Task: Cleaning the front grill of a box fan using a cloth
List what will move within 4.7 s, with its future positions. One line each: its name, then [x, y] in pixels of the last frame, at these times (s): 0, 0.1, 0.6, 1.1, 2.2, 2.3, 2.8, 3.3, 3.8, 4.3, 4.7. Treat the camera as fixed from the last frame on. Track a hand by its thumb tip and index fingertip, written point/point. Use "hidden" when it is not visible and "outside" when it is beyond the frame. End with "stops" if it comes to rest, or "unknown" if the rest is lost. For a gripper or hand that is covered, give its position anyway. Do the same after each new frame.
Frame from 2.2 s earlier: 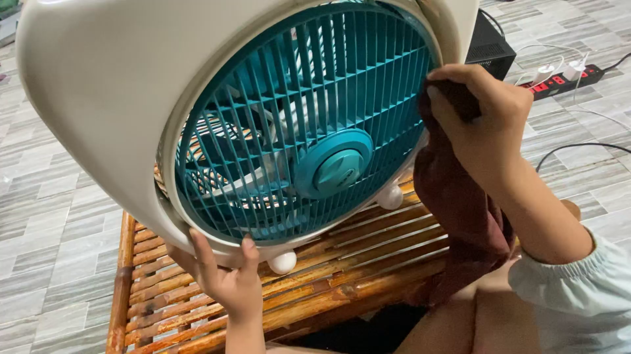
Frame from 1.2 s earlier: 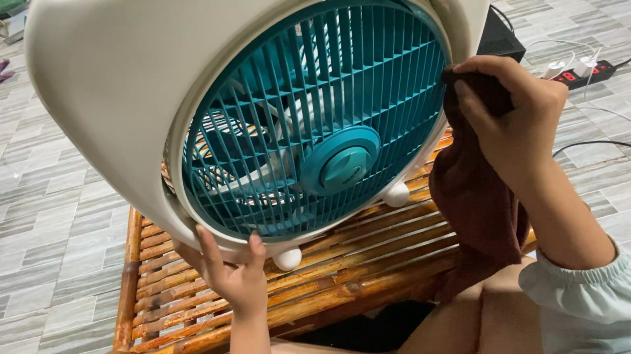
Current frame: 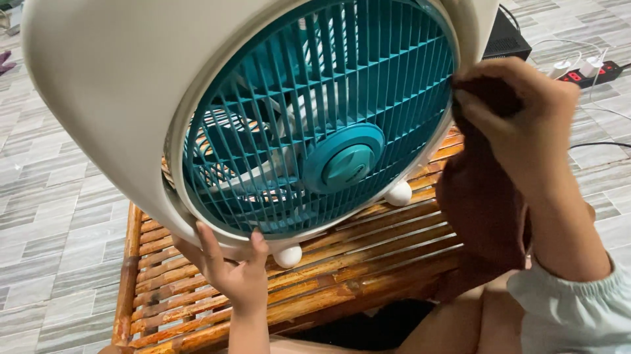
dark maroon cloth: [483, 189] [490, 189] [470, 181] [461, 174] [459, 179] [459, 182] [459, 183] [461, 186] [457, 184] [455, 183] [451, 180]
right hand: [459, 100]/[463, 73] [489, 95]/[501, 67] [460, 96]/[470, 70] [454, 90]/[459, 75] [445, 104]/[460, 82] [447, 106]/[456, 89] [454, 98]/[470, 81] [451, 98]/[461, 89] [455, 95]/[467, 96] [453, 101]/[462, 94] [463, 84]/[488, 74]

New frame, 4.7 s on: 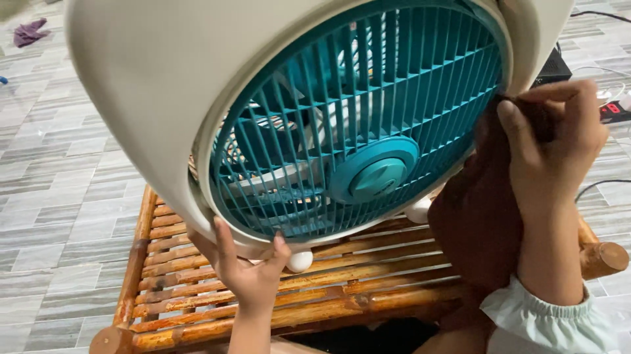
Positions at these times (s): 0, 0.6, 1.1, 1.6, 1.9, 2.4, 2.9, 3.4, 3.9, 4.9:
dark maroon cloth: [479, 205] [489, 218] [494, 217] [485, 209] [482, 212] [484, 204] [482, 205] [483, 208] [477, 213] [467, 203]
left hand: [276, 238]/[225, 222] [270, 236]/[220, 223] [272, 235]/[220, 221] [273, 237]/[222, 224] [274, 238]/[222, 226] [272, 239]/[218, 226] stops
right hand: [506, 105]/[537, 98] [510, 132]/[526, 118] [500, 135]/[507, 115] [499, 118]/[523, 105] [487, 122]/[498, 104] [486, 104]/[511, 73] [491, 103]/[518, 69] [489, 106]/[507, 82] [500, 114]/[501, 109] [491, 101]/[506, 98]

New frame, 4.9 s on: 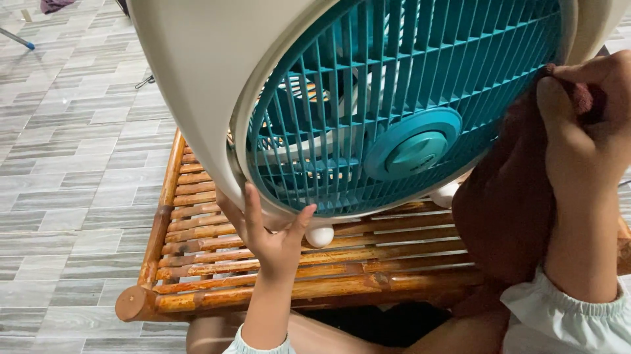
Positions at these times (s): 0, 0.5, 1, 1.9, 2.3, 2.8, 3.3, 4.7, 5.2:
dark maroon cloth: [507, 187] [509, 184] [522, 201] [520, 205] [521, 203] [530, 201] [520, 197] [517, 201] [519, 219]
left hand: [315, 201]/[255, 191] [316, 201]/[259, 191] [308, 205]/[257, 190] [304, 201]/[258, 189] stops
right hand: [546, 79]/[566, 76] [545, 69]/[570, 68] [529, 104]/[545, 104] [542, 105]/[560, 104] [555, 108]/[565, 98] [551, 101]/[560, 92] [534, 95]/[551, 79] [530, 104]/[557, 113] [524, 141]/[533, 134]

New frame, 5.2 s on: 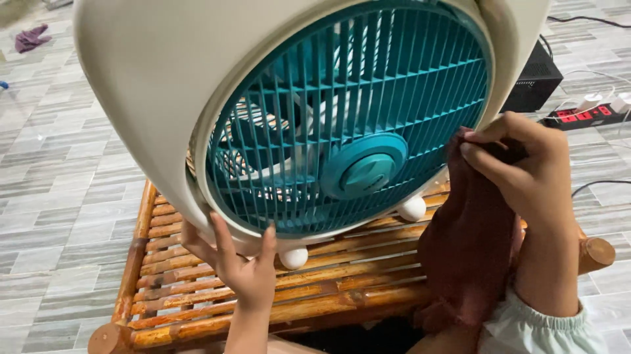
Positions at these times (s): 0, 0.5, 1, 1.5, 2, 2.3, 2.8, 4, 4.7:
white box fan with teal grill: [319, 111] [317, 108] [306, 111] [300, 114] [306, 115] [309, 114] stops
dark maroon cloth: [470, 226] [464, 204] [467, 193] [455, 193] [450, 189] [451, 199] [458, 200] [465, 206] [457, 210]
left hand: [270, 224]/[220, 214] [271, 227]/[222, 215] [263, 234]/[218, 214] [259, 233]/[212, 214] [263, 233]/[212, 215] [265, 231]/[217, 214] [269, 228]/[215, 214] stops
right hand: [467, 154]/[474, 148] [484, 123]/[513, 97] [487, 127]/[512, 103] [465, 119]/[487, 112] [453, 122]/[483, 109] [453, 130]/[461, 125] [468, 109]/[474, 103] [456, 139]/[466, 129] [449, 223]/[455, 127]

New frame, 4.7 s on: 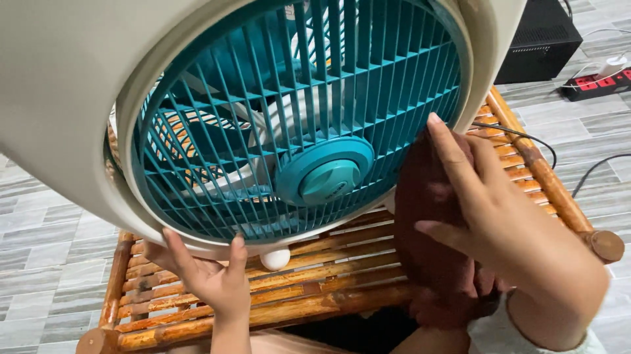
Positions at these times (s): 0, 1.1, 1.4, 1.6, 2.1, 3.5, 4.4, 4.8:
dark maroon cloth: [438, 218] [440, 218] [439, 210] [439, 207] [462, 232] [436, 225] [429, 226] [413, 226]
left hand: [237, 237]/[171, 230] [242, 238]/[169, 232] [246, 241]/[171, 232] [249, 244]/[172, 237] [238, 242]/[171, 234] [243, 241]/[172, 233] stops
right hand: [431, 231]/[434, 122] [450, 137]/[457, 121] [453, 128]/[503, 88] [463, 115]/[497, 86] [449, 160]/[441, 124] [435, 146]/[435, 119] [425, 145]/[427, 129] [413, 143]/[414, 127]

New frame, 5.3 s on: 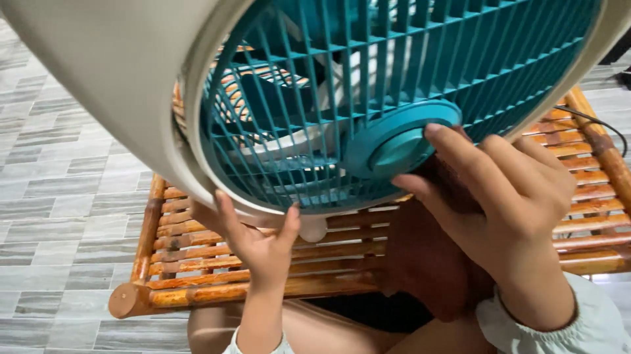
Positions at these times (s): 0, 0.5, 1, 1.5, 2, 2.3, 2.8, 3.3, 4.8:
dark maroon cloth: [435, 241] [411, 243] [407, 241] [406, 242] [458, 234] [481, 220] [492, 221] [492, 228] [496, 241]
right hand: [399, 168]/[434, 125] [409, 157]/[450, 119] [388, 154]/[459, 115] [383, 155]/[461, 119] [482, 170]/[530, 105] [515, 141]/[547, 99] [508, 138]/[513, 114] [516, 113]/[539, 100] [501, 135]/[530, 100]

